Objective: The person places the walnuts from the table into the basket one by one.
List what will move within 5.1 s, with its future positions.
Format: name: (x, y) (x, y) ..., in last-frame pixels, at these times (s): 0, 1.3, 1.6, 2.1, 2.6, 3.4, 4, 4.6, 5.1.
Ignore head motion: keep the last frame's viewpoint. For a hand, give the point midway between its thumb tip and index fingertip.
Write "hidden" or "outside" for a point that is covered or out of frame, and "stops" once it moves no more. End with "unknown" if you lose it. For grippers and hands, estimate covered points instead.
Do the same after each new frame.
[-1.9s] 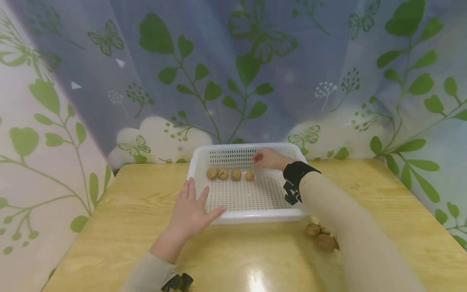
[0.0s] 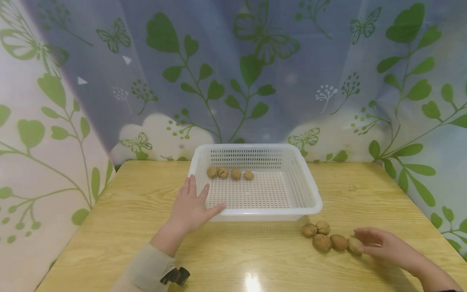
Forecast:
pale walnut: (355, 246) (355, 222) (344, 207) (311, 183) (283, 164) (263, 153) (262, 167) (256, 180) (256, 180)
right hand: (350, 233) (345, 215) (336, 201) (304, 180) (280, 163) (260, 152) (259, 165) (259, 163) (275, 149)

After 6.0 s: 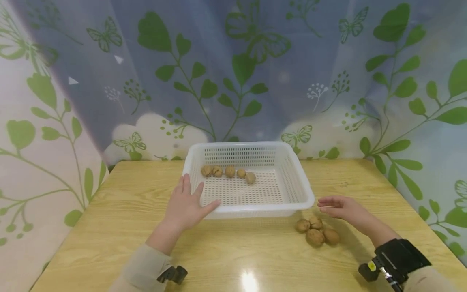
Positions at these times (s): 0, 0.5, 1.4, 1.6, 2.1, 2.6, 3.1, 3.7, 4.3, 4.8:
small tan walnut: (315, 223) (315, 221) (322, 207) (327, 197) (313, 174) (282, 157) (262, 148) (250, 149) (250, 159) (259, 172)
right hand: (317, 201) (310, 214) (317, 202) (323, 191) (309, 171) (281, 155) (262, 147) (251, 148) (251, 158) (252, 157)

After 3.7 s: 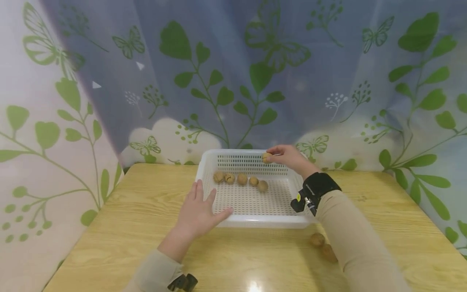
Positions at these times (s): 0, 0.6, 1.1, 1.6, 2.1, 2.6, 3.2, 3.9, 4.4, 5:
small tan walnut: (267, 157) (266, 168) (276, 183) stops
large brown walnut: (328, 252) (328, 252) (328, 252) (328, 252) (328, 252) (328, 252) (328, 252) (328, 252) (330, 251) (339, 243)
right hand: (265, 155) (264, 166) (266, 164) (265, 160) (280, 156) (306, 174) (333, 209) (327, 241) (324, 246) (332, 236)

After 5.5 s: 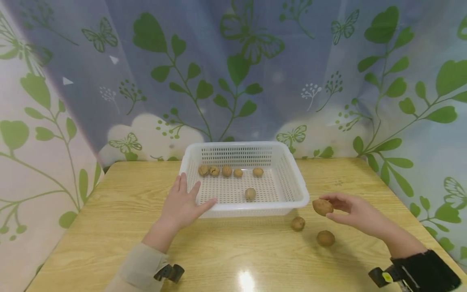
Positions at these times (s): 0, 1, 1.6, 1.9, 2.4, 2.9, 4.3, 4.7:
large brown walnut: (323, 207) (293, 171) (272, 156) (265, 150) (259, 143) (261, 153) (228, 200) (228, 200)
right hand: (318, 203) (290, 169) (271, 154) (264, 148) (257, 142) (259, 151) (257, 151) (268, 150)

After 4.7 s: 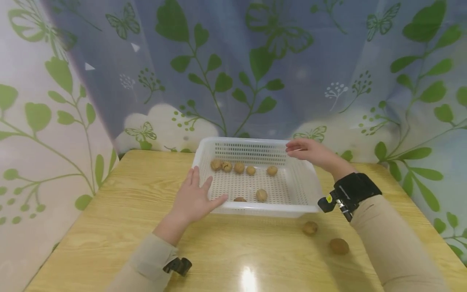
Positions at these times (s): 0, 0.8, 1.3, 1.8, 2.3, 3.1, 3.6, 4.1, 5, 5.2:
golden brown walnut: (310, 228) (310, 228) (310, 228) (310, 228) (310, 230) (332, 223) (338, 211) (337, 195) (299, 169) (292, 163)
right hand: (285, 150) (319, 179) (320, 209) (308, 221) (304, 225) (324, 217) (331, 207) (329, 191) (293, 167) (288, 161)

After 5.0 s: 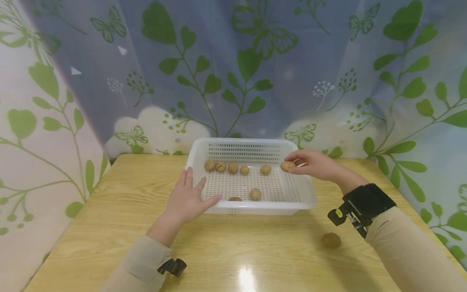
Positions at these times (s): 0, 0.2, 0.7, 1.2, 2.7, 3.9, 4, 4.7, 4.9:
golden brown walnut: (288, 166) (282, 160) (268, 147) (264, 146) (241, 176) stops
right hand: (284, 165) (279, 159) (266, 147) (262, 146) (260, 154) (283, 144) (286, 148) (309, 177) (316, 188)

